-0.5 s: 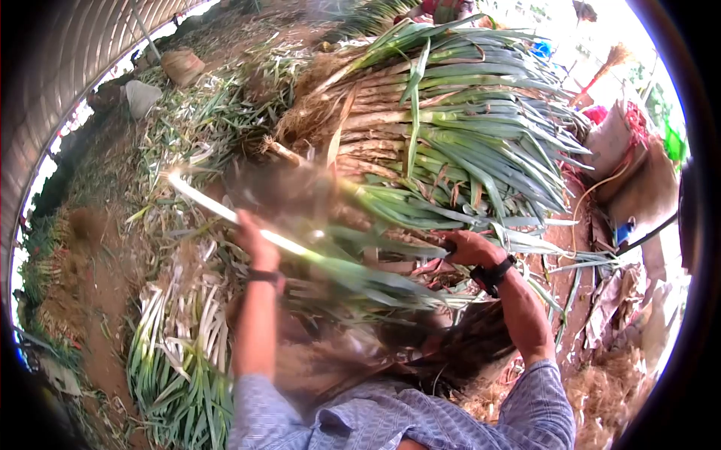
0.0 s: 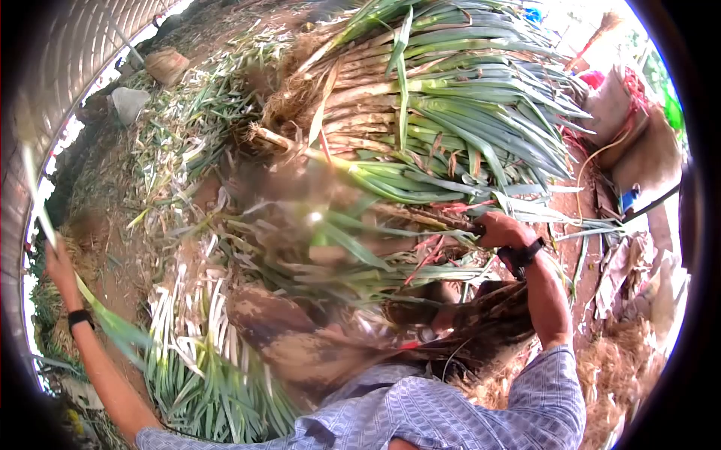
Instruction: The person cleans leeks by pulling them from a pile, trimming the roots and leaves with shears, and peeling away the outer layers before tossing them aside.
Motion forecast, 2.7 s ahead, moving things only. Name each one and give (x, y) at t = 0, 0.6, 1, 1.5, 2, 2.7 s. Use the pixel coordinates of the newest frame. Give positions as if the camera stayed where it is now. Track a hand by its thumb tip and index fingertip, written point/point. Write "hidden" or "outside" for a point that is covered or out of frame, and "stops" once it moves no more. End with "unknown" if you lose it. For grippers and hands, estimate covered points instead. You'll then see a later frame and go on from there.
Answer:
unpeeled leek with roots: (347, 169) (347, 169) (356, 171) (364, 194) (360, 218) (359, 218)
metal shears: (445, 223) (491, 199) (464, 221) (463, 210) (447, 239) (420, 223)
left hand: (63, 238)/(61, 238) (380, 208)/(372, 190) (340, 165)/(335, 169) (350, 186)/(356, 186) (345, 216)/(357, 213) (360, 226)/(363, 219)
right hand: (479, 245)/(476, 233) (501, 232)/(502, 225) (491, 240)/(489, 231) (487, 229)/(482, 220) (458, 245)/(454, 237) (432, 235)/(433, 225)

